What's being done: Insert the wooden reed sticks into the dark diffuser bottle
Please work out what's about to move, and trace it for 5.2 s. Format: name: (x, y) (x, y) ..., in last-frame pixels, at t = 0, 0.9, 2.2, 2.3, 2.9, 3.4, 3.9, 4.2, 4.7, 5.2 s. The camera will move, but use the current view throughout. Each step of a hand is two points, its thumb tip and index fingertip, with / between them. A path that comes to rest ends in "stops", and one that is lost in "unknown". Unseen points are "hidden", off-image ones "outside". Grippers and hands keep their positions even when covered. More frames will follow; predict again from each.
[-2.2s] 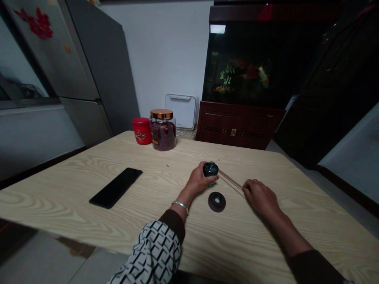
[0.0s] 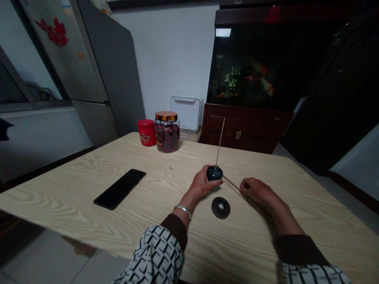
wooden reed stick: hidden hidden hidden hidden hidden (261, 144) (231, 147) stops
right hand: (243, 189)/(243, 191) (242, 185)/(243, 187) (235, 177)/(236, 179) (240, 188)/(241, 188) (243, 186)/(244, 189) (260, 144)/(265, 145) (227, 154)/(229, 156) (236, 185)/(236, 185) (244, 196)/(243, 197) (270, 161)/(272, 159)

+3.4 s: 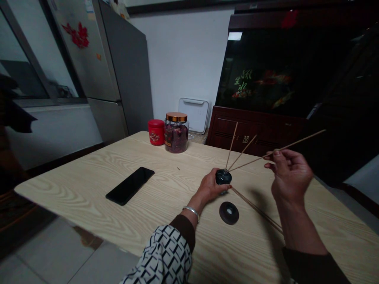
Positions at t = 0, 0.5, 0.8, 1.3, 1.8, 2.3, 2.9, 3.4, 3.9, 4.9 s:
wooden reed stick: (277, 151) (242, 152) (238, 152) stops
wooden reed stick: hidden hidden hidden hidden (289, 163) (263, 143) (240, 151) stops
wooden reed stick: hidden hidden hidden hidden hidden hidden hidden (256, 210) (289, 171) (241, 148)
right hand: (276, 150)/(280, 151) (238, 159)/(240, 161) (245, 191)/(245, 191) (253, 202)/(251, 203) (285, 169)/(286, 167) (254, 150)/(257, 149) (251, 201)/(251, 203) (257, 206)/(256, 210) (285, 177)/(285, 175) (233, 166)/(234, 168)

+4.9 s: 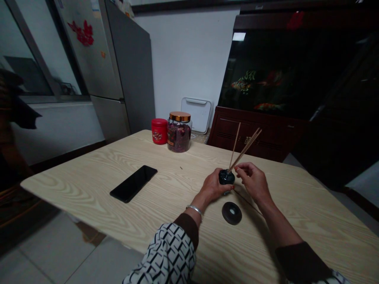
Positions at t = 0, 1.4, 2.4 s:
wooden reed stick: (258, 211) (286, 142) (251, 150)
right hand: (238, 167)/(238, 169) (261, 153)/(263, 151) (225, 180)/(229, 172)

